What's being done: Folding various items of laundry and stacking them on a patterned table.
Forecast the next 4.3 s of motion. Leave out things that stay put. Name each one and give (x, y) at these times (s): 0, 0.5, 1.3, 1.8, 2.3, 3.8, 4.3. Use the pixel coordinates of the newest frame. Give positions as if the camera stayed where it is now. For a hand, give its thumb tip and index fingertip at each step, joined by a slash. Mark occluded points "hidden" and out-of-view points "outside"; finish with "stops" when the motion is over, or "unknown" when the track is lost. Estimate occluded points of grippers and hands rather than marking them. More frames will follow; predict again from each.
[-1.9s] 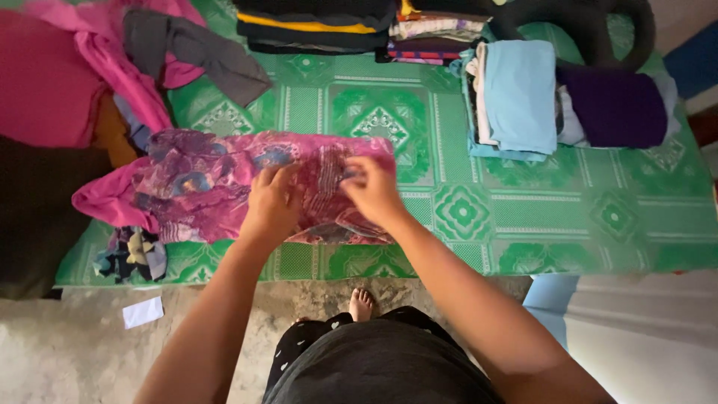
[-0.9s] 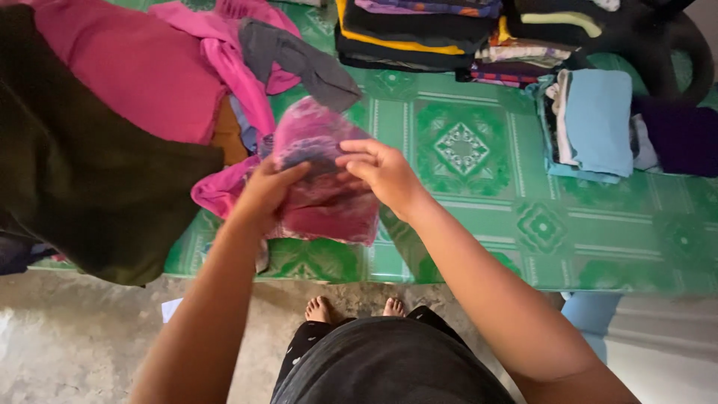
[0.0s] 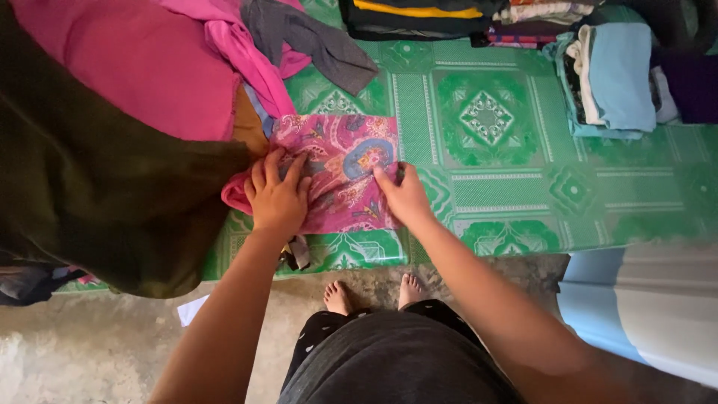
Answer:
pink paisley garment: (334, 174) (344, 174) (450, 120) (449, 133) (441, 137) (440, 142) (448, 155)
left hand: (308, 181)/(303, 155) (305, 175)/(302, 151) (417, 174)/(402, 176) (397, 187)/(388, 183) (397, 142)/(384, 142) (411, 148)/(382, 153) (424, 157)/(418, 157)
right hand: (379, 170)/(398, 163) (392, 143)/(388, 145) (500, 166)/(509, 167) (500, 175)/(501, 181) (482, 124)/(487, 130) (480, 123)/(484, 135) (484, 145)/(471, 152)

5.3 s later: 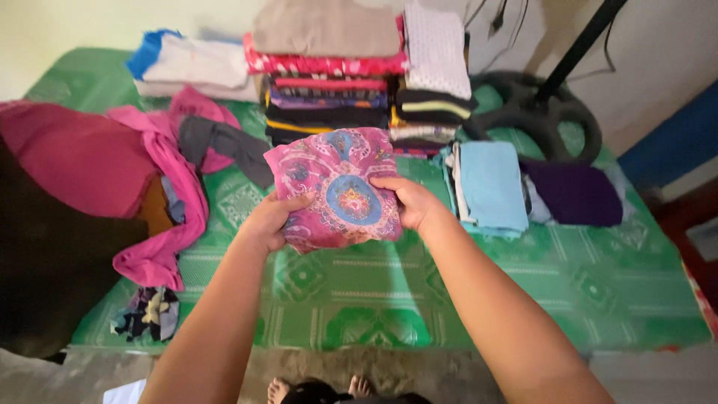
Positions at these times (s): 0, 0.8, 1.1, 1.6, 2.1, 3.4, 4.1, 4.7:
pink paisley garment: (334, 189) (360, 136) (398, 160) (493, 192) (510, 161) (491, 168) (478, 171) (499, 167)
left hand: (309, 196)/(312, 186) (332, 130)/(336, 126) (373, 155)/(374, 151) (470, 194)/(467, 188) (491, 165)/(483, 155) (490, 156)/(486, 135) (476, 159)/(474, 140) (425, 156)/(425, 134)
right hand: (373, 179)/(363, 179) (399, 130)/(389, 133) (434, 157)/(425, 161) (528, 190)/(514, 191) (540, 162)/(525, 162) (495, 152)/(495, 130) (481, 152)/(480, 136) (432, 140)/(429, 130)

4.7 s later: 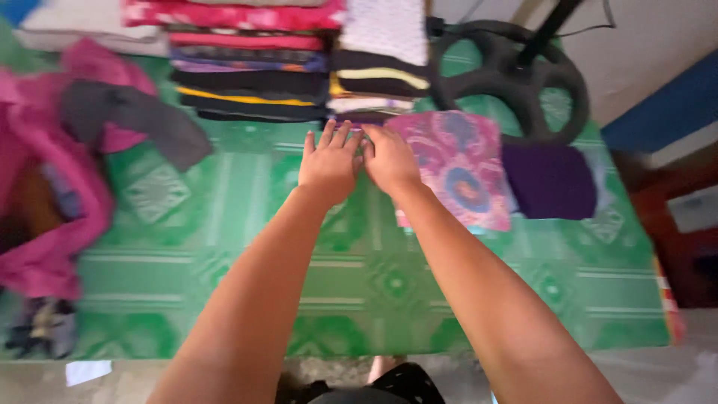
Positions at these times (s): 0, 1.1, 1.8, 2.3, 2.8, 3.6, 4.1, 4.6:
bright pink shirt: (73, 174) outside outside outside (18, 286) (202, 302) (214, 310) (182, 308)
dark gray garment: (140, 116) (140, 116) (140, 116) hidden hidden (195, 232) (178, 242) (163, 244)
left hand: (358, 162)/(359, 132) (104, 240)/(94, 212) (40, 267)/(56, 256) (15, 185)/(42, 185) (69, 252)/(124, 218) (68, 279)/(78, 276) (149, 313)/(149, 313) (143, 246)/(154, 234)
right hand: (366, 142)/(366, 126) (87, 215)/(72, 194) (41, 194)/(90, 181) (80, 255)/(50, 258) (118, 177)/(110, 195) (342, 278)/(338, 269) (295, 306)/(312, 278) (205, 261)/(200, 239)

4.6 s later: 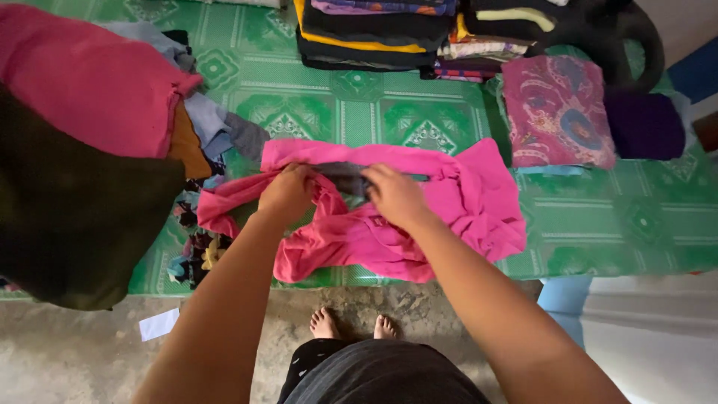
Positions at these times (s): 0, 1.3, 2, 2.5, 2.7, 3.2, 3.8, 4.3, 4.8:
bright pink shirt: (393, 219) (402, 201) (368, 201) (379, 202) (386, 211) (379, 212) (371, 219) (363, 169) (366, 151)
dark gray garment: (334, 175) (249, 101) (245, 78) stops
left hand: (312, 178)/(315, 169) (322, 137)/(331, 132) (175, 63)/(182, 64) (320, 219)/(299, 195) (279, 213)/(273, 206) (248, 219)/(245, 224) (285, 199)/(275, 189) (250, 78)/(243, 55) (270, 181)/(256, 170)
right hand: (370, 191)/(364, 171) (278, 91)/(280, 91) (431, 146)/(428, 141) (428, 198)/(458, 179) (439, 203)/(478, 186) (440, 215)/(489, 196) (456, 182)/(473, 156) (488, 84)/(495, 87) (428, 174)/(438, 156)

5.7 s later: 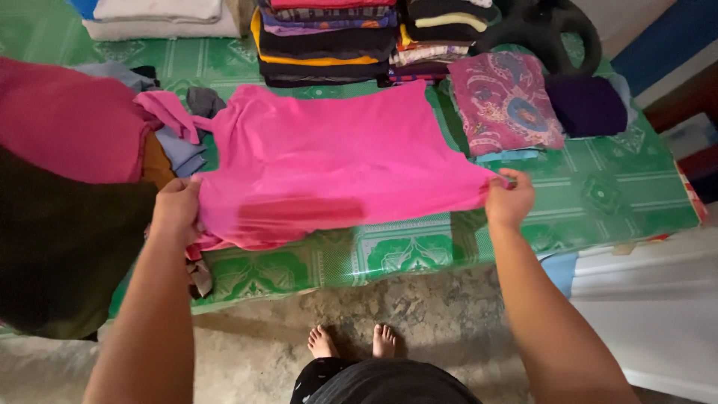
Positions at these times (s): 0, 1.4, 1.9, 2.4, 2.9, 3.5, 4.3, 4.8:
bright pink shirt: (337, 163) (338, 163) (339, 190) (339, 186) (338, 186) (334, 191) (328, 176) (333, 179)
left hand: (197, 176)/(204, 185) (220, 199)/(226, 207) (261, 226)/(253, 204) (272, 212)/(254, 187) (240, 134)/(217, 132) (222, 110)/(226, 119) (212, 35)/(206, 48) (225, 79)/(230, 82)
right hand: (494, 178)/(500, 173) (495, 173)/(502, 175) (440, 202)/(443, 174) (406, 185)/(416, 177) (389, 128)/(388, 110) (365, 105)/(361, 88) (370, 99)/(371, 79) (394, 83)/(396, 83)

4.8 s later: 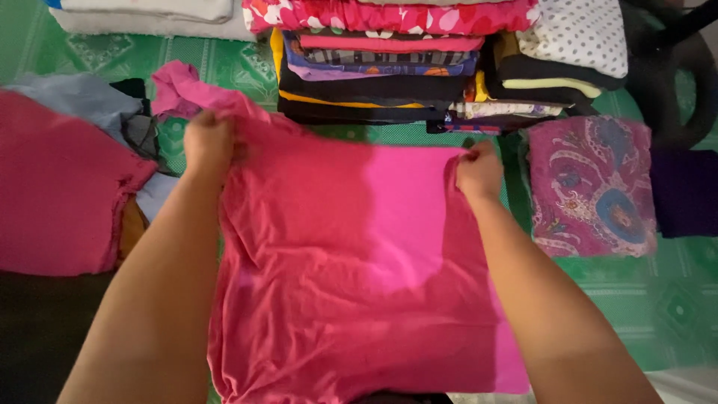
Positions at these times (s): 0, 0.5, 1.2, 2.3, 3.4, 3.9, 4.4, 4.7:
bright pink shirt: (359, 264) (353, 215) (359, 220) (361, 252) (348, 236) (351, 235) (352, 313) (334, 323)
left hand: (230, 120)/(238, 120) (230, 150)/(218, 116) (214, 263)/(204, 261) (237, 381)/(228, 376) (246, 358)/(234, 325) (252, 334)/(236, 318) (203, 350)/(211, 312) outside/(239, 358)
right hand: (459, 153)/(462, 152) (432, 160)/(461, 135) (401, 285)/(404, 281) (418, 361)/(417, 354) (303, 328)/(301, 315) (290, 353)/(292, 323) outside (274, 364)/(242, 367)

